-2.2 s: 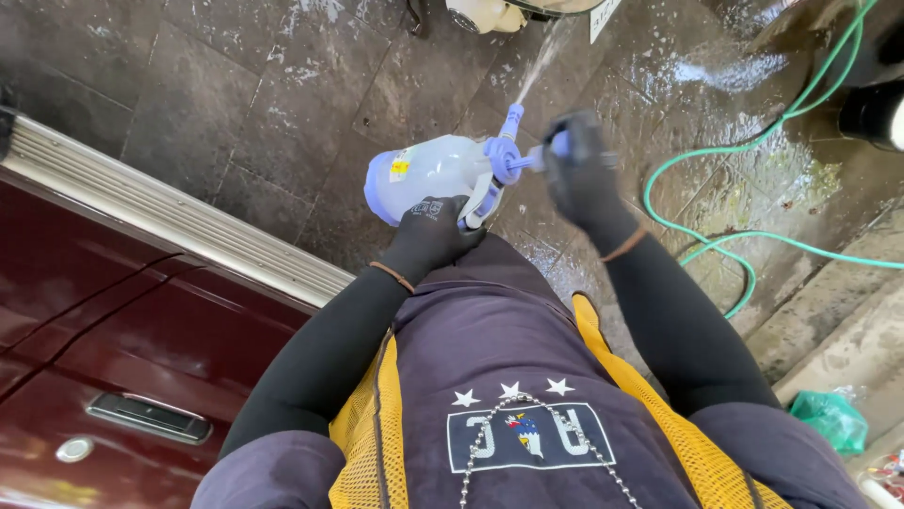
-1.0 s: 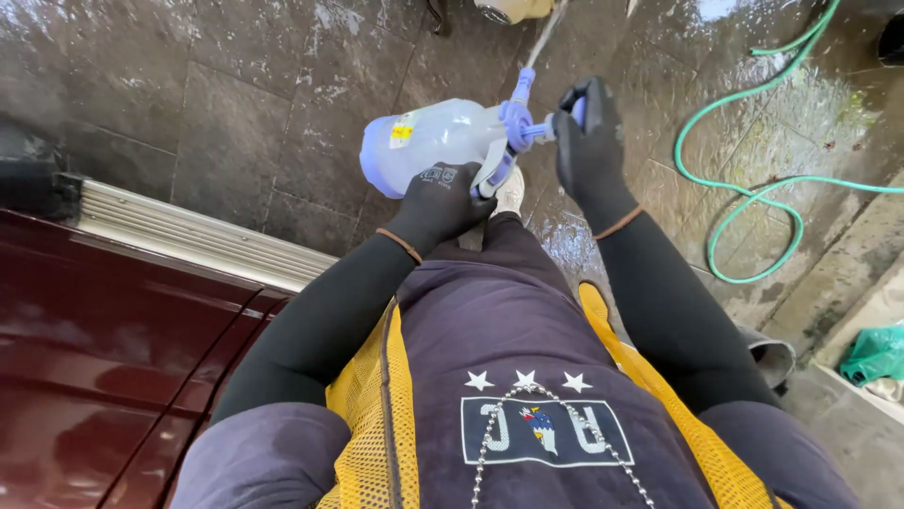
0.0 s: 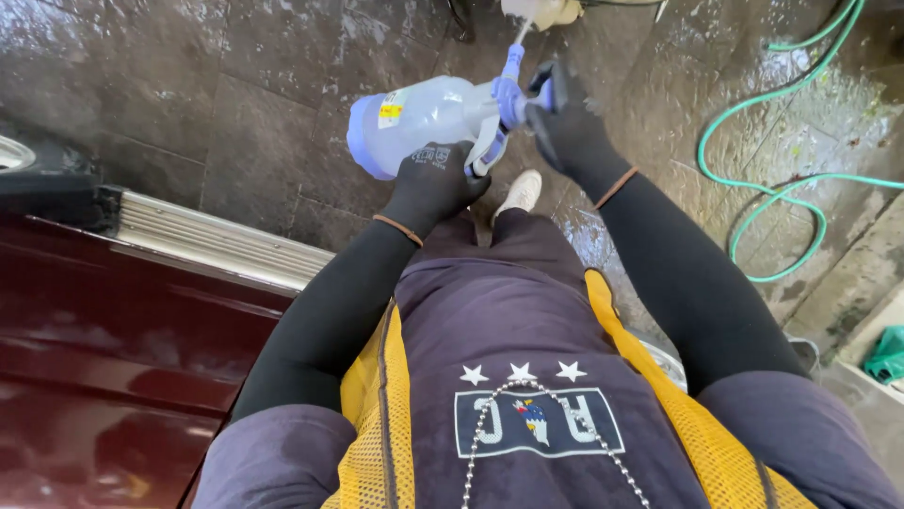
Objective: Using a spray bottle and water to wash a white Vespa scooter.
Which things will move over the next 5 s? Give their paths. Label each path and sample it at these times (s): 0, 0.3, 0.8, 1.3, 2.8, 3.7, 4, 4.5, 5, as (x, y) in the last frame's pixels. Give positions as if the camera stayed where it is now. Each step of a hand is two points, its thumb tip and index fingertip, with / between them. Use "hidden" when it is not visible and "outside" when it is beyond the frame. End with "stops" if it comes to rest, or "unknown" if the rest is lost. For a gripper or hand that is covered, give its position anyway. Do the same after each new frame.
translucent pump spray bottle with lavender top and base: (434, 122) (458, 120) (488, 111) (405, 93) (266, 40) (240, 29) (215, 24) (257, 70) (291, 78)
left hand: (485, 177)/(472, 157) (506, 177)/(492, 156) (538, 165)/(524, 149) (457, 157)/(449, 134) (328, 107)/(316, 88) (292, 76)/(279, 61) (283, 79)/(269, 62) (307, 123)/(292, 101) (344, 149)/(335, 128)
right hand: (539, 107)/(545, 87) (623, 71)/(630, 59) (597, 90)/(608, 73) (525, 90)/(532, 76) (370, 25)/(376, 7) outside outside (356, 41)/(362, 16) (401, 88)/(412, 69)

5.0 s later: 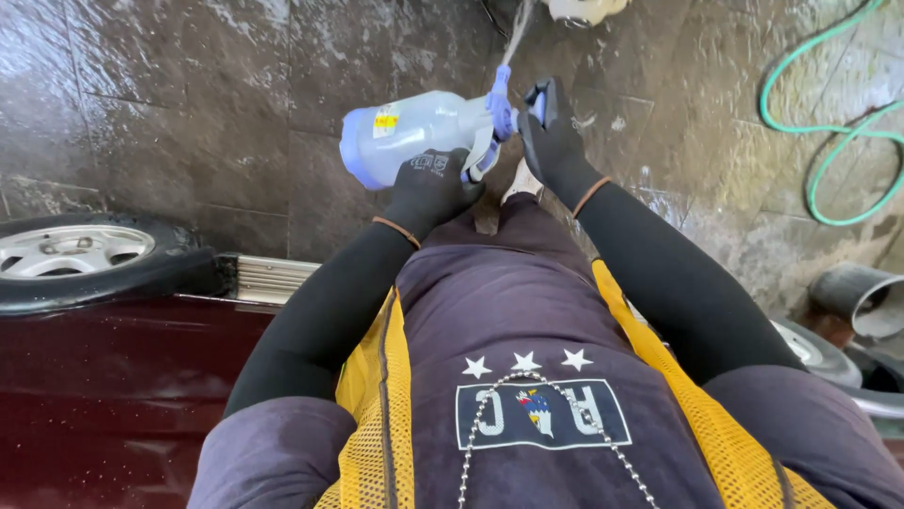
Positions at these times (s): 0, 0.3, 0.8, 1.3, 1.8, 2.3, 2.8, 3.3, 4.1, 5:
translucent pump spray bottle with lavender top and base: (425, 133) (459, 155) (541, 154) (609, 160) (618, 185) (607, 175) (661, 153) (587, 133) (591, 137) (567, 143)
left hand: (480, 186)/(464, 168) (504, 203)/(488, 184) (585, 202)/(565, 181) (646, 204)/(626, 184) (650, 220)/(632, 202) (647, 221)/(628, 195) (694, 182)/(669, 173) (618, 154)/(607, 144) (619, 163)/(607, 151) (606, 160)/(592, 148)
right hand: (526, 121)/(535, 102) (594, 124)/(600, 109) (623, 137)/(637, 119) (743, 127)/(753, 121) (783, 127)/(789, 120) (698, 152)/(708, 140) (782, 83)/(788, 71) (673, 79)/(674, 72) (685, 105)/(685, 96) (628, 98)/(634, 97)

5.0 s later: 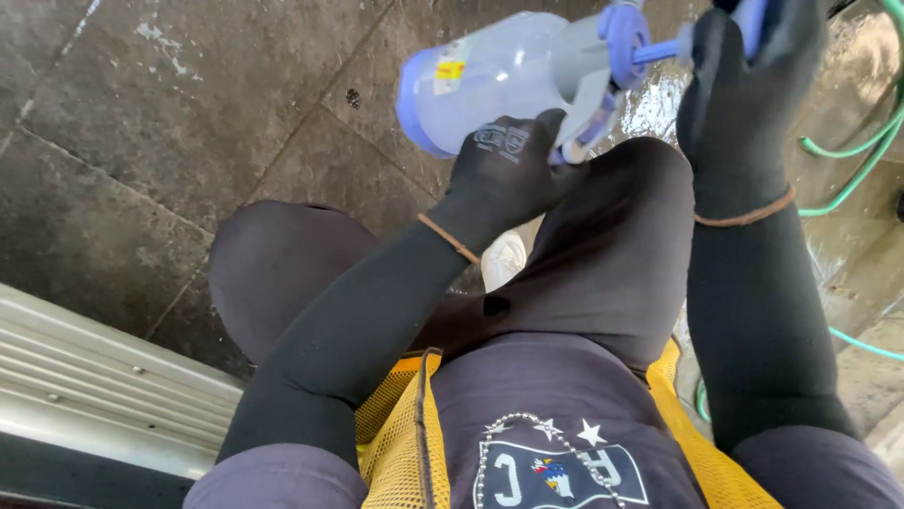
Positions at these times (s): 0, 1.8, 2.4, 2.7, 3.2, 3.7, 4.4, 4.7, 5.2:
translucent pump spray bottle with lavender top and base: (516, 78) (446, 44) (479, 53) (508, 66) (551, 76) (526, 86) (523, 65) (516, 64) (475, 56)
left hand: (585, 163)/(564, 123) (520, 113)/(499, 83) (553, 144)/(531, 100) (564, 158)/(543, 128) (588, 176)/(576, 141) (584, 181)/(565, 150) (568, 170)/(555, 126) (560, 156)/(547, 113) (530, 148)/(513, 126)
right hand: (719, 11)/(732, 19) outside (621, 41)/(630, 45) (744, 49)/(785, 6) (694, 98)/(727, 81) (723, 113)/(739, 87) (725, 71)/(744, 44) (658, 46)/(687, 16) (686, 21)/outside

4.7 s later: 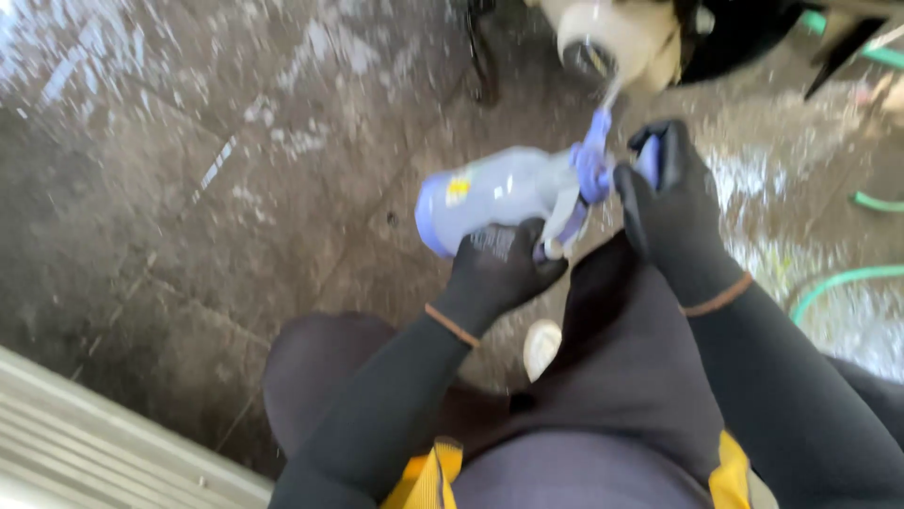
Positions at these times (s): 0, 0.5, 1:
translucent pump spray bottle with lavender top and base: (510, 195) (473, 195) (450, 197)
left hand: (563, 262)/(545, 228) (533, 259)/(516, 242) (497, 196)/(529, 177)
right hand: (626, 168)/(644, 143) (641, 150)/(659, 129) (655, 95)/(669, 63)

